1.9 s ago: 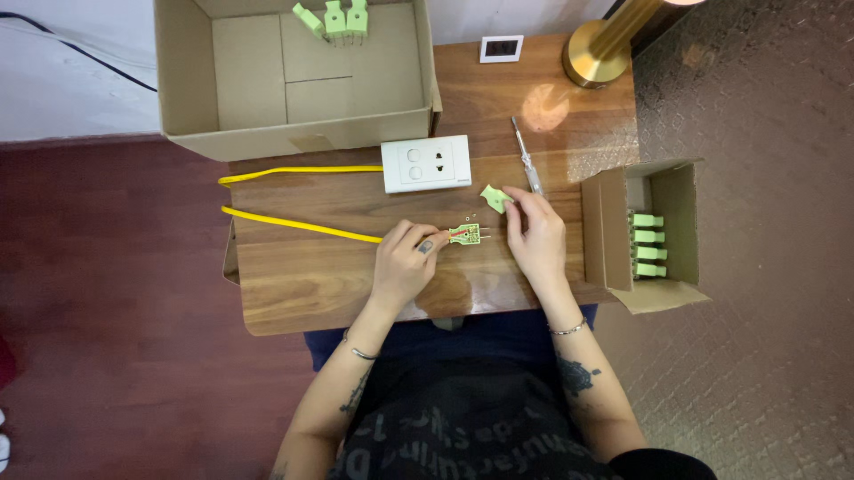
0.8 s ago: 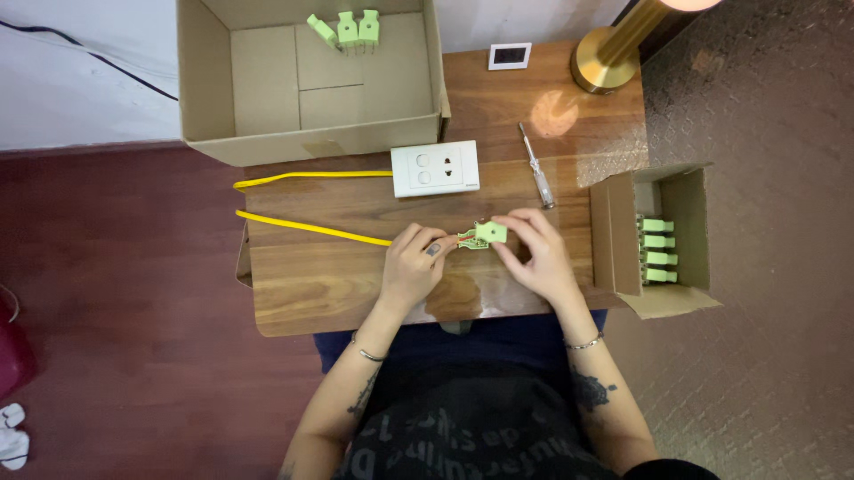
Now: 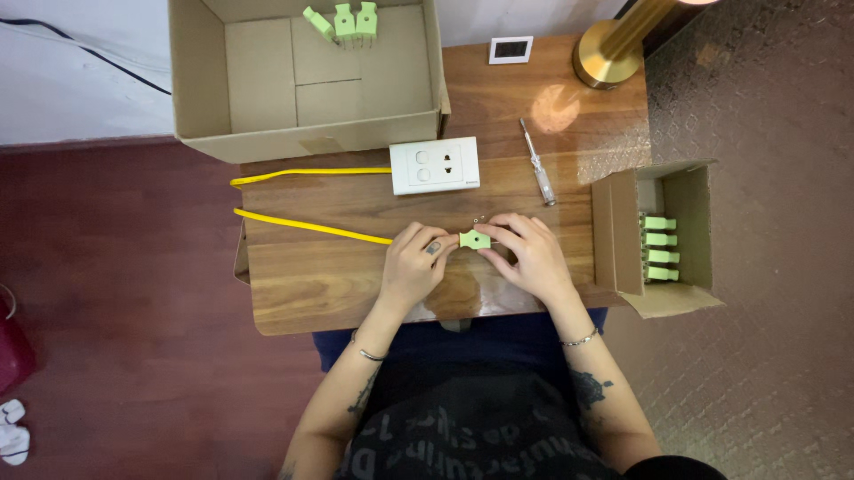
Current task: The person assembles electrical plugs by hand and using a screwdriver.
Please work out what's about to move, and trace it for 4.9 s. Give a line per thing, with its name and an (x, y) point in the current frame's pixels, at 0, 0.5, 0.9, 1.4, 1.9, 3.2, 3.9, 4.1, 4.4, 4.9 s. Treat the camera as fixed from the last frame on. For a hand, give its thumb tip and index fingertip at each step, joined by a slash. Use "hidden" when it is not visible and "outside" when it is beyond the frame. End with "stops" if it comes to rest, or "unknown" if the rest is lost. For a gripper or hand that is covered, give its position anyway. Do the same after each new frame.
left hand: (454, 240)/(455, 240) (472, 251)/(472, 233) (473, 247)/(471, 240) (471, 241)/(474, 242) (467, 231)/(471, 231) (457, 223)/(454, 218) (474, 243)/(471, 236) (471, 244)/(469, 236) (473, 252)/(473, 245) (467, 248)/(470, 240)

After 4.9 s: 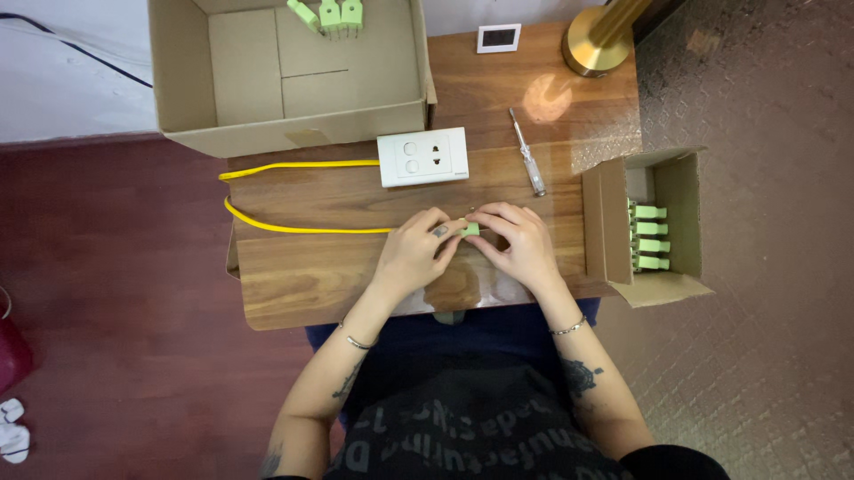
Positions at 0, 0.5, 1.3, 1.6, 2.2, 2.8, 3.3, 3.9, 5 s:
green plug cover: (470, 229) (469, 228) (473, 229) (467, 218) (459, 196) (461, 199) (462, 204) (464, 200) (455, 193)
green plug body with prongs: (470, 229) (469, 228) (473, 229) (467, 218) (459, 196) (461, 199) (462, 204) (464, 200) (455, 193)
clear-handled screwdriver: (527, 155) (527, 155) (527, 155) (527, 155) (527, 155) (527, 155) (527, 155) (527, 155) (504, 223)
left hand: (457, 240)/(460, 232) (456, 241)/(460, 233) (458, 238)/(463, 232) (462, 234)/(465, 217) (455, 211)/(455, 196) (459, 216)/(459, 200) (460, 219)/(464, 202) (456, 215)/(459, 200) (452, 208)/(452, 198)
right hand: (469, 236)/(467, 219) (469, 236)/(467, 219) (473, 238)/(473, 217) (490, 215)/(490, 201) (480, 212)/(479, 207) (469, 210)/(469, 204) (465, 208)/(477, 204) (507, 180)/(513, 177) (510, 237)/(508, 229)

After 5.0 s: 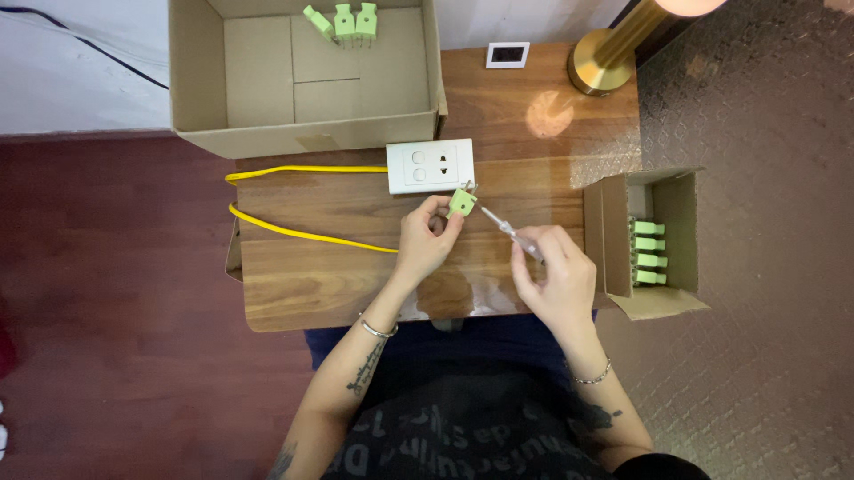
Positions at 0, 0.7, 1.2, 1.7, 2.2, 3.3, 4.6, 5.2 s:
clear-handled screwdriver: (511, 233) (504, 237) (502, 229) (496, 225) stops
right hand: (516, 247)/(515, 240) (512, 250)/(504, 243) (503, 240)/(518, 237) (503, 236)/(505, 215) (501, 238)/(503, 211) (495, 237)/(504, 205) (499, 227)/(510, 228) (497, 231)/(508, 234)

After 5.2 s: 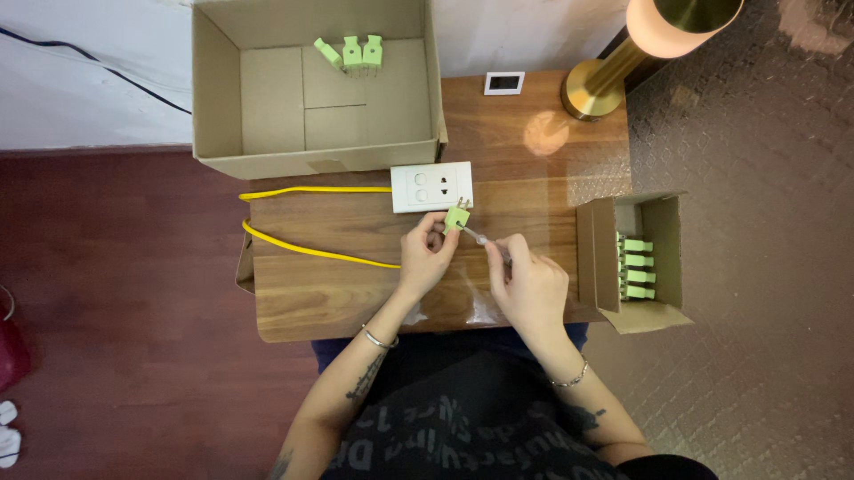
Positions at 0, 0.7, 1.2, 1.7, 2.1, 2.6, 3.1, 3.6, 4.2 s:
clear-handled screwdriver: (486, 241) (486, 239) (487, 240) (486, 240) (487, 240) (480, 248) (484, 248) (484, 245) (519, 231)
right hand: (490, 250)/(501, 253) (490, 249)/(497, 248) (493, 257)/(492, 245) (489, 247)/(503, 247) (493, 255)/(494, 245) (476, 257)/(490, 257) (485, 257)/(488, 253) (479, 249)/(493, 254) (532, 234)/(539, 233)

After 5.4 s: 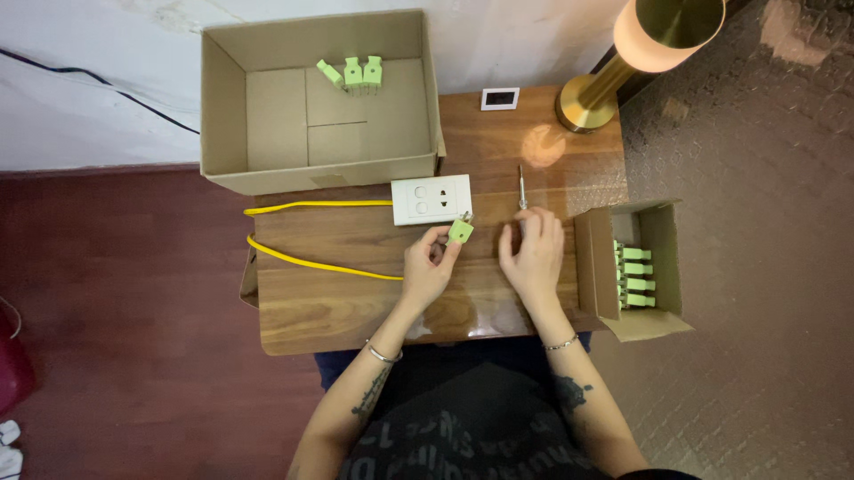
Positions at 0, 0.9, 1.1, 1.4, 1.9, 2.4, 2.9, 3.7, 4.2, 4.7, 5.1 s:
green plug cover: (460, 232) (459, 208) (453, 201) (446, 196) stops
green plug body with prongs: (460, 232) (459, 208) (453, 201) (446, 196) stops
yellow cable: (323, 267) (351, 244) (350, 233) (347, 225) stops
left hand: (455, 244)/(455, 234) (453, 251)/(458, 246) (433, 228)/(423, 222) (440, 221)/(418, 195) (441, 220)/(422, 193) (442, 217)/(419, 192) (430, 209)/(419, 196) (420, 199)/(409, 192) stops
right hand: (509, 230)/(518, 221) (456, 214)/(453, 200) (445, 207)/(448, 192) (438, 202)/(440, 186) (435, 203)/(444, 185) stops

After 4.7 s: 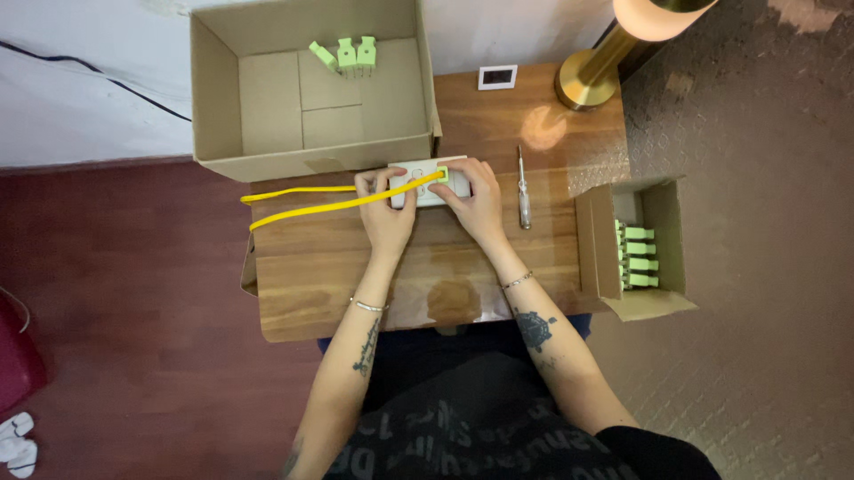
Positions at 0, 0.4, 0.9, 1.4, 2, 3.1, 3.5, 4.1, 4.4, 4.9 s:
left hand: (413, 184)/(402, 174) (415, 185)/(403, 174) (440, 204)/(415, 172) stops

